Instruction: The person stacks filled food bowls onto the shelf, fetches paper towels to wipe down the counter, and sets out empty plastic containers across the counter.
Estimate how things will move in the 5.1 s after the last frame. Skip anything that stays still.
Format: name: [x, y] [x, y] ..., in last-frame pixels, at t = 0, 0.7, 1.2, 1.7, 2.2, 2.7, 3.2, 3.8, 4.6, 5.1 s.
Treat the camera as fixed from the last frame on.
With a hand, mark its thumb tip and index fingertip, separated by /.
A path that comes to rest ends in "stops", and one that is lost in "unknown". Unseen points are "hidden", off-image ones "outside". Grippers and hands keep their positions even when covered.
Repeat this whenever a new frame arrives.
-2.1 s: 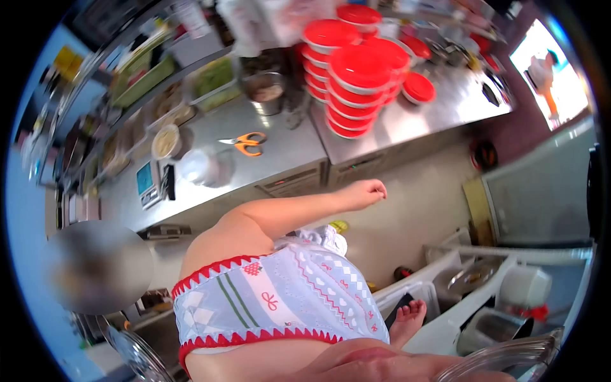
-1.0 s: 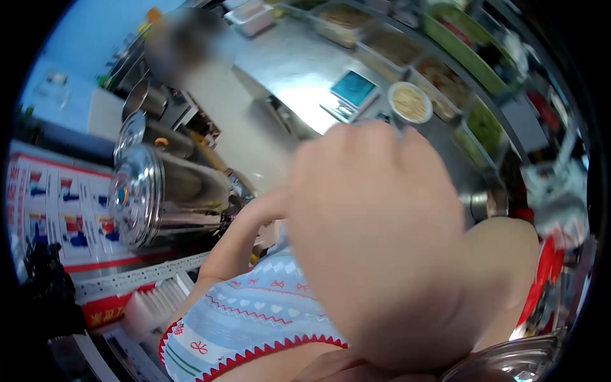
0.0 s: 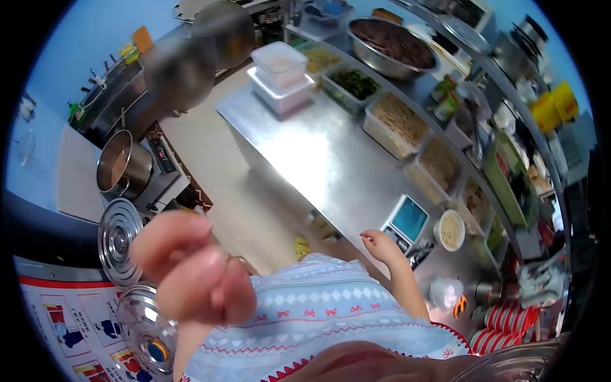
left hand: [215, 251]/[202, 246] [163, 87]/[161, 74] [176, 63]/[179, 54] [196, 42]/[203, 37] [253, 21]/[262, 20] [307, 10]/[312, 12] [374, 34]/[379, 35] [428, 62]/[426, 62] [479, 112]/[477, 112] [531, 178]/[529, 180]
right hand: [365, 239]/[363, 236] [228, 119]/[230, 120] [218, 70]/[220, 71] [233, 47]/[234, 47] [267, 51]/[268, 55] [324, 30]/[325, 33] [363, 56]/[362, 55] [409, 91]/[405, 92] [505, 178]/[505, 182] [514, 191]/[512, 192]

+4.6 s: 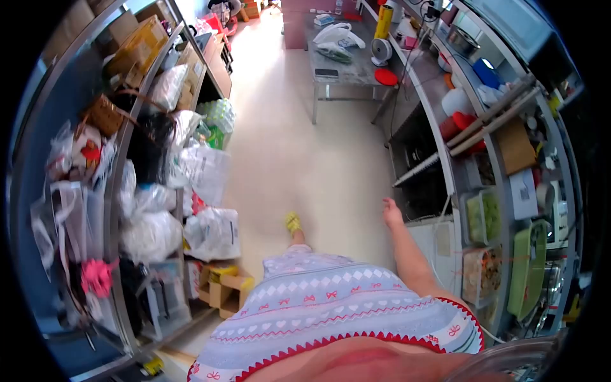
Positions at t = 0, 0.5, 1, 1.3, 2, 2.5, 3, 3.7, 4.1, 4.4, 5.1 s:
white paper towel: hidden hidden hidden hidden outside [321, 14] [302, 7] [258, 43] [264, 78] [275, 126] [311, 344]
white paper towel: hidden hidden hidden hidden hidden hidden [322, 11] [333, 10] [320, 51] [367, 94] [404, 226]
left hand: [249, 306]/[249, 307] [240, 103]/[242, 105] [229, 100]/[228, 104] [232, 42]/[231, 45] [245, 30]/[244, 33] [255, 15]/[256, 16] [318, 12]/[319, 13] [332, 11]/[336, 11] [325, 49]/[335, 51] [373, 98]/[379, 101] [415, 231]/[415, 227]
right hand: [385, 209]/[384, 203] [363, 164]/[364, 167] [306, 28]/[306, 28] [304, 21]/[306, 19] outside [324, 12]/[325, 15] [311, 7]/[310, 9] [253, 43]/[255, 49] [255, 81]/[256, 87] [264, 129]/[268, 136] [299, 353]/[304, 352]

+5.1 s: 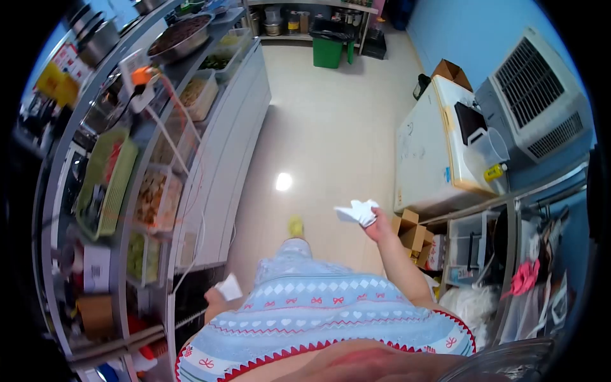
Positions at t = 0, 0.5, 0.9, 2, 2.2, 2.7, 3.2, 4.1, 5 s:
white paper towel: [357, 213] [374, 129] [358, 55] [245, 5] [219, 12] [183, 24] [137, 55] [74, 142] [43, 219]
white paper towel: [229, 287] [283, 99] [274, 100] [238, 27] [214, 27] [172, 42] [150, 63] hidden hidden
left hand: [218, 280]/[218, 281] [281, 98]/[277, 98] [265, 96]/[261, 100] [238, 26]/[237, 30] [216, 25]/[216, 28] [171, 43]/[170, 46] [152, 60]/[153, 63] [80, 131]/[79, 136] [59, 236]/[59, 237]
right hand: [373, 207]/[365, 204] [383, 128]/[379, 126] [364, 50]/[360, 51] [247, 1]/[245, 3] [221, 8]/[218, 10] [182, 21]/[180, 24] [134, 54]/[134, 58] [75, 141]/[73, 143] [44, 215]/[43, 217]

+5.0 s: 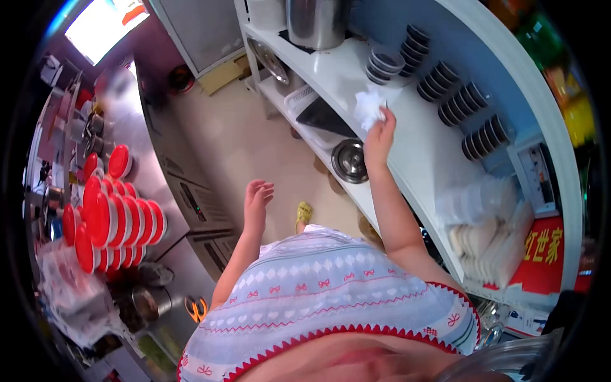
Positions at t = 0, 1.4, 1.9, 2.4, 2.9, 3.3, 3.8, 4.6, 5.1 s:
white paper towel: [369, 107] [325, 54] [354, 40] [378, 42] [372, 37] [356, 48] [344, 50] [308, 50] [277, 30]
left hand: [264, 187]/[266, 180] [291, 65]/[299, 67] [300, 58]/[308, 62] [269, 67]/[276, 67] [267, 73]/[273, 71] [270, 70]/[277, 70] [315, 58]/[320, 52] [303, 58]/[304, 51] [276, 38]/[273, 35]
right hand: [380, 119]/[380, 106] [327, 50]/[330, 49] [361, 44]/[364, 38] [370, 45]/[376, 45] [367, 44]/[367, 40] [360, 47]/[359, 47] [351, 46]/[343, 42] [373, 72]/[374, 74] [403, 67]/[404, 79]

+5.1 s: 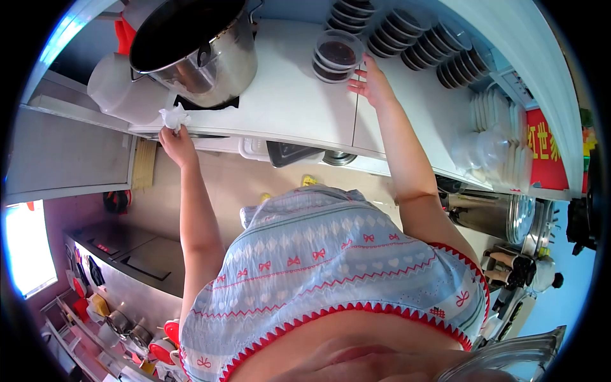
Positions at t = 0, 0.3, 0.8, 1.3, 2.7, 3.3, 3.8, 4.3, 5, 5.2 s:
white paper towel: [174, 117] [210, 129] [221, 137] [240, 128] [224, 142] [209, 160] [207, 168] [201, 181] [203, 176] [206, 175]
short stack of lidded sauce cups: [336, 57] [336, 57] [370, 77] [408, 113] [293, 92] [286, 65] [292, 24] [287, 18] stops
tall stack of lidded sauce cups: [349, 14] [349, 14] [349, 14] [349, 14] [349, 14] [349, 14] [349, 14] [349, 14] [336, 12] [335, 14]
left hand: [183, 126]/[175, 127] [216, 136]/[210, 133] [226, 145]/[220, 138] [245, 137]/[239, 128] [229, 152]/[222, 142] [213, 167]/[204, 159] [213, 176]/[203, 168] [209, 187]/[199, 181] [210, 185]/[200, 176] [212, 184]/[201, 174]
right hand: [363, 54]/[362, 60] [356, 62]/[350, 67] [384, 90]/[381, 90] [417, 127]/[414, 127] [315, 102]/[314, 101] [307, 79]/[307, 80] [300, 35]/[299, 30] [316, 31]/[316, 27] [329, 35]/[343, 33] [337, 39]/[345, 37]

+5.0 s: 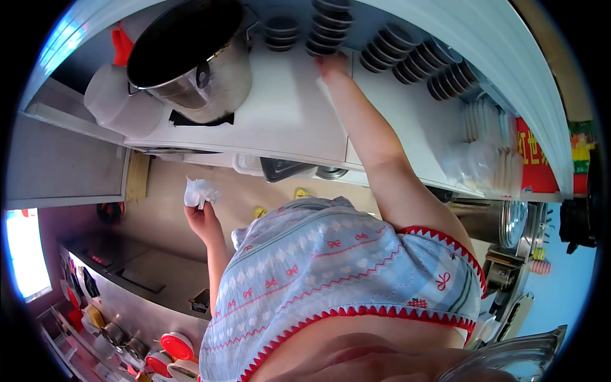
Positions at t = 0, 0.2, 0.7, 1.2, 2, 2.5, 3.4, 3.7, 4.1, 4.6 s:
white paper towel: [200, 192] [202, 191] [210, 181] [211, 183] [212, 183] [219, 177] [244, 166] stops
tall stack of lidded sauce cups: [421, 61] [421, 61] [421, 61] [421, 61] [406, 61] [405, 63] [403, 68] stops
tall stack of lidded sauce cups: [453, 80] [453, 80] [453, 80] [453, 80] [453, 80] [453, 80] [444, 87] [441, 87] [425, 83] [421, 81]
left hand: [207, 201]/[196, 191] [208, 200]/[197, 190] [215, 190]/[206, 181] [216, 190]/[207, 182] [216, 192]/[207, 182] [222, 185]/[213, 175] [247, 174]/[239, 166] [249, 175]/[240, 166] stops
right hand: [322, 51]/[335, 48] [329, 55]/[337, 53] [377, 69]/[384, 61] [366, 66]/[377, 63] [396, 77]/[396, 72] [407, 80]/[403, 78] [464, 87]/[459, 85] [442, 97]/[441, 95] [426, 90]/[425, 86] [422, 87]/[422, 84]

